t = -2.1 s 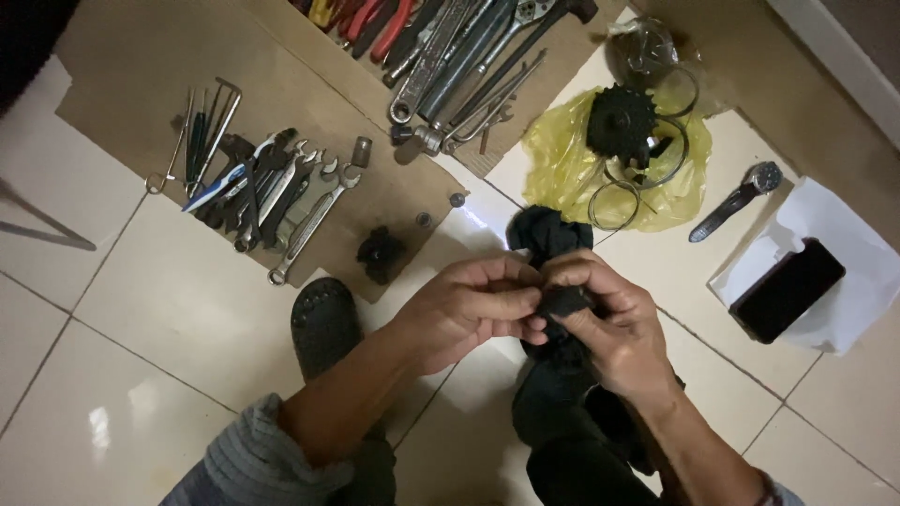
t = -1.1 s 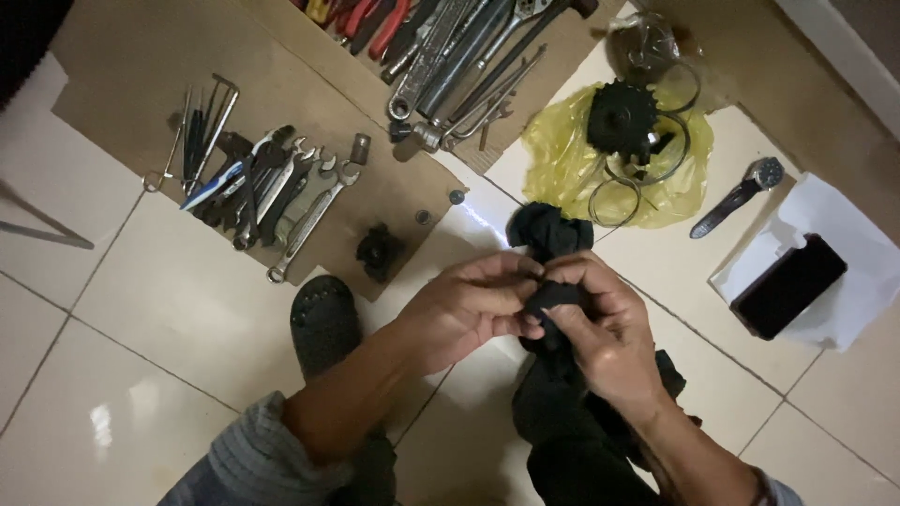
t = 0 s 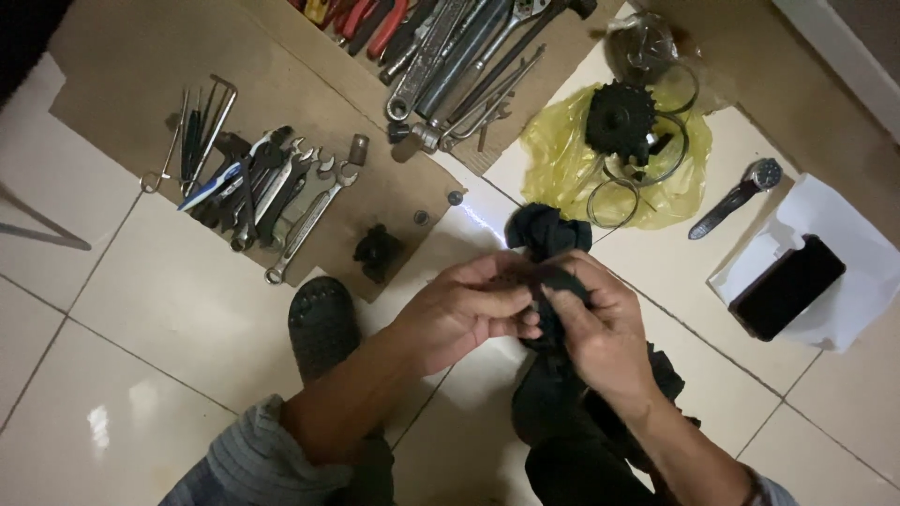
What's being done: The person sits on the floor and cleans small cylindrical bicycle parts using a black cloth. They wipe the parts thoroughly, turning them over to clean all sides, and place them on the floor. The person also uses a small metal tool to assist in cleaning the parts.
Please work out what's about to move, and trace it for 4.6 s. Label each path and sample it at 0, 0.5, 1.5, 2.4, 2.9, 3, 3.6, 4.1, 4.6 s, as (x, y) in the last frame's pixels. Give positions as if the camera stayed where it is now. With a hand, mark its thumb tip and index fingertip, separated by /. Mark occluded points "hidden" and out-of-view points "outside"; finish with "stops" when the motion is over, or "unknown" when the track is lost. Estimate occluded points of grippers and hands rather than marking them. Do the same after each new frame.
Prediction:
black cloth with blue print: (554, 309) (551, 316) (561, 305) (556, 319) (567, 292) (564, 284) (541, 290) (536, 266) (534, 281)
shiny cylindrical metal cap: hidden hidden (520, 286) (533, 302) (519, 283) (520, 283) (508, 272) hidden hidden
left hand: (525, 295)/(539, 273) (517, 290)/(531, 271) (502, 280)/(531, 257) (517, 287)/(523, 273) (516, 288)/(522, 263) (521, 288)/(521, 255) (508, 280)/(499, 246) (534, 308)/(523, 291) (535, 314)/(536, 289)
right hand: (547, 280)/(538, 294) (536, 294)/(521, 290) (565, 270)/(557, 249) (529, 297)/(523, 283) (609, 264)/(583, 232) (595, 269)/(569, 238) (564, 287)/(561, 293) (537, 313)/(543, 300) (544, 319)/(537, 283)

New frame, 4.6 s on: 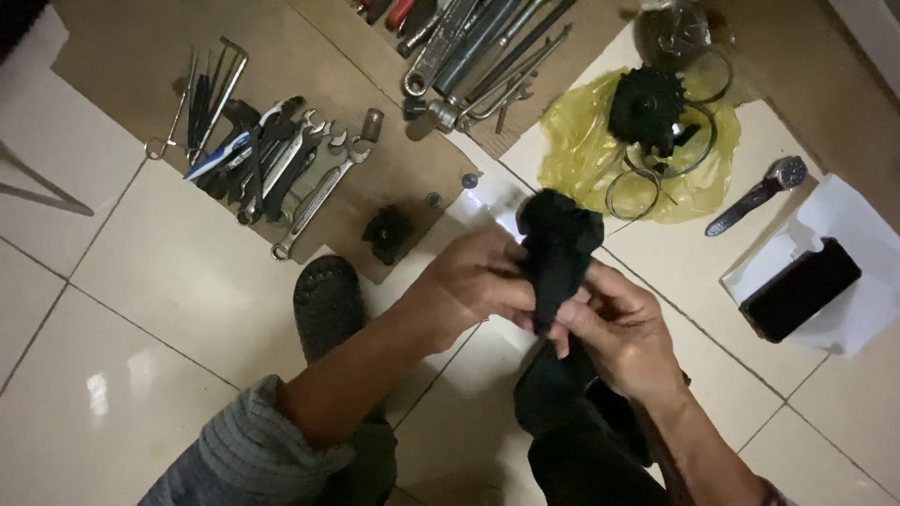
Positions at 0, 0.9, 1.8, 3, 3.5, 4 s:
black cloth with blue print: (554, 270) (584, 250) (559, 273) (570, 264) (516, 305) (524, 309)
shiny cylindrical metal cap: hidden (543, 269) hidden (550, 280) (489, 282) hidden
left hand: (556, 304)/(556, 279) (541, 275)/(546, 247) (536, 273)/(560, 234) (551, 274)/(567, 232) (494, 290)/(496, 271) (445, 302)/(444, 283)
right hand: (562, 310)/(556, 272) (613, 283)/(590, 266) (551, 277)/(557, 273) (563, 276)/(551, 253) (529, 295)/(540, 287) (472, 196)/(463, 180)

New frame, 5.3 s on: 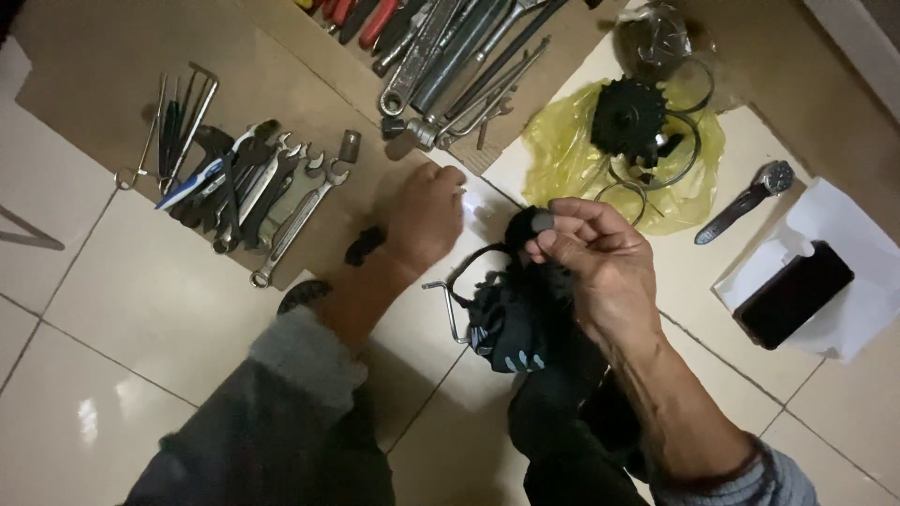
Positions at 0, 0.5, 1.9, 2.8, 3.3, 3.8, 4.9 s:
black cloth with blue print: (515, 320) (515, 320) (554, 278) (583, 301) (575, 304) (578, 311) (567, 323)
dull grey cylindrical metal cap: (543, 222) (556, 243) (535, 235) (582, 280) (570, 271) (567, 273) (562, 296)
left hand: (458, 192)/(463, 183) (541, 229)/(537, 232) (526, 236)/(531, 222) (571, 286)/(577, 254) (561, 275)/(564, 252) (558, 278)/(558, 259) (558, 305)/(566, 280)
right hand: (540, 238)/(554, 206) (571, 243)/(574, 219) (602, 288)/(596, 265) (600, 275)/(605, 274) (595, 275)/(612, 284) (585, 287)/(591, 274) (569, 304)/(565, 300)

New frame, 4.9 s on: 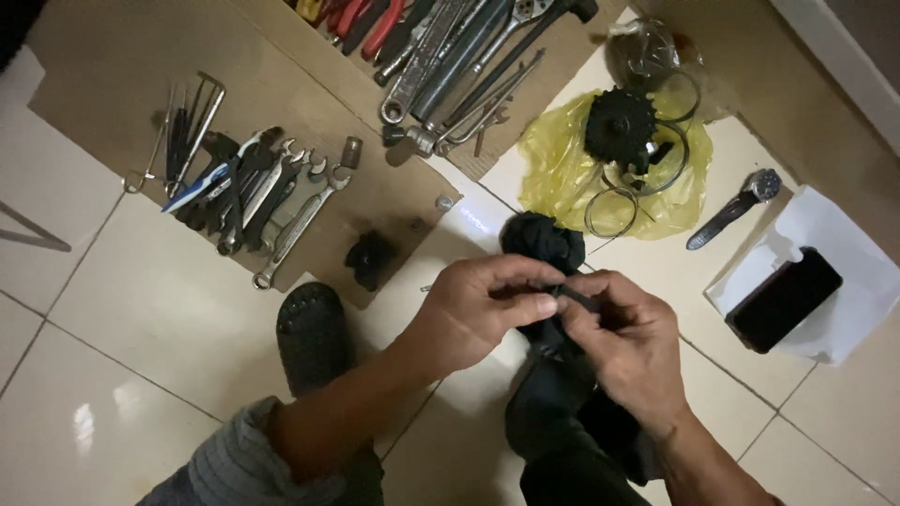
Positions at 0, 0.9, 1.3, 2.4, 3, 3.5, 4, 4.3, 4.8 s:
black cloth with blue print: (561, 320) (520, 302) (505, 306) stops
dull grey cylindrical metal cap: (555, 291) hidden hidden hidden hidden hidden hidden hidden (452, 190)
blue and white toothbrush: (211, 177) (211, 177) (211, 177) (211, 177) (211, 177) (211, 177) (208, 200) (236, 150) (507, 215)
left hand: (553, 303)/(561, 280) (458, 306)/(472, 293) (440, 345)/(455, 332) (437, 350)/(453, 338) (438, 371)/(463, 356) (387, 381)/(407, 380) (401, 396)/(426, 395) (396, 329)/(420, 310) (432, 206)/(453, 173)
right hand: (563, 303)/(560, 299) (547, 284)/(546, 260) (478, 222)/(470, 200) (447, 259)/(437, 252) (364, 210)/(369, 202) (252, 206)/(214, 183) (242, 197)/(205, 195) (257, 136)/(210, 130) (513, 293)/(544, 221)

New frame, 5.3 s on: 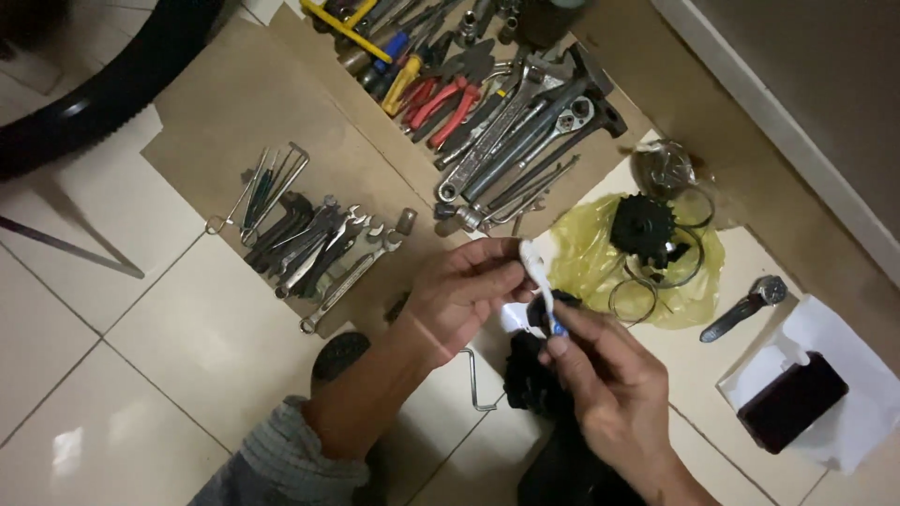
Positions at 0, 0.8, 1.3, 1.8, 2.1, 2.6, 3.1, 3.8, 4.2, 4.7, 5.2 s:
black cloth with blue print: (532, 374) (532, 374) (532, 374) (532, 374) (532, 374) (532, 374) (532, 374) (532, 374) (543, 377) (634, 369) (630, 362)
dull grey cylindrical metal cap: (523, 263) (508, 263) (502, 263) (498, 263) (497, 266) (498, 264) (494, 267) (495, 280) (506, 288) (544, 306) (580, 348)
blue and white toothbrush: (547, 299) (535, 301) (578, 278) (525, 305) (522, 308) (535, 304) (573, 267) (532, 265) stops
left hand: (517, 271)/(530, 254) (495, 275)/(506, 248) (487, 272)/(501, 248) (489, 260)/(502, 263) (490, 261)/(498, 274) (484, 260)/(489, 271) (479, 260)/(506, 259) (477, 276)/(496, 263) (492, 286)/(502, 283) (528, 306)/(538, 302) (574, 340)/(575, 339)
right hand: (553, 344)/(554, 306) (546, 342)/(542, 312) (577, 317)/(583, 289) (537, 344)/(536, 312) (533, 349)/(533, 312) (539, 344)/(543, 314) (570, 298)/(572, 279) (526, 341)/(543, 319) (551, 415)/(565, 371) (689, 378)/(700, 405) (628, 392)/(626, 354)

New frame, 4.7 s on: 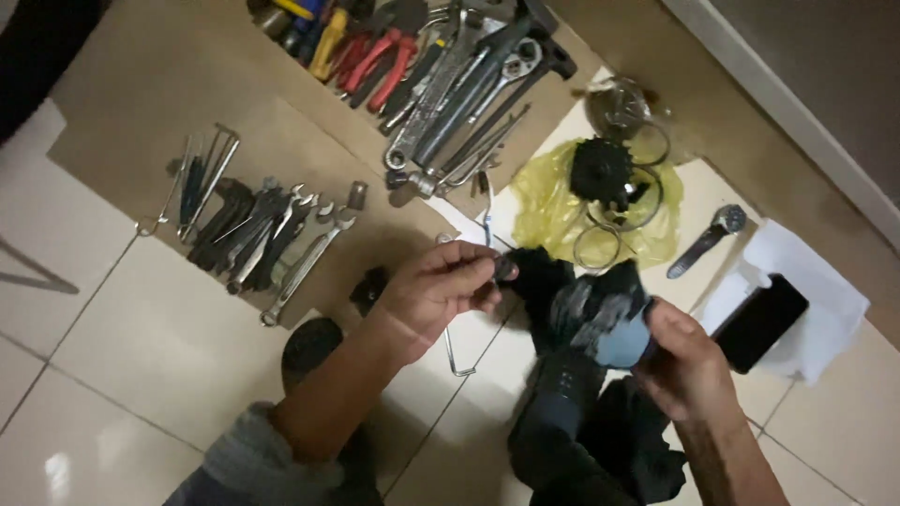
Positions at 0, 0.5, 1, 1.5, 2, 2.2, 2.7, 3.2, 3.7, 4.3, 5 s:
black cloth with blue print: (599, 318) (602, 310) (571, 300) (575, 307) (570, 285) (567, 285) (567, 305) (581, 301) (581, 304) (580, 304) (571, 295)
dull grey cylindrical metal cap: (502, 267) (543, 304) hidden hidden hidden hidden hidden hidden hidden hidden hidden
left hand: (485, 269)/(495, 264) (535, 298)/(538, 295) (545, 310)/(540, 319) (552, 313)/(544, 324) (542, 308)/(538, 318) (550, 305)/(546, 319) (548, 320)/(534, 322) (551, 322)/(556, 314) (540, 302)/(513, 284) (549, 325)/(557, 299) (541, 317)/(550, 294)
right hand: (653, 318)/(666, 343) (595, 341)/(590, 304) (567, 326)/(556, 324) (571, 310)/(559, 311) (556, 313)/(575, 295) (560, 319)/(557, 322) (586, 299)/(562, 318) (564, 334)/(560, 305) (568, 322)/(561, 292) (564, 324)/(567, 295) (561, 349)/(566, 305)

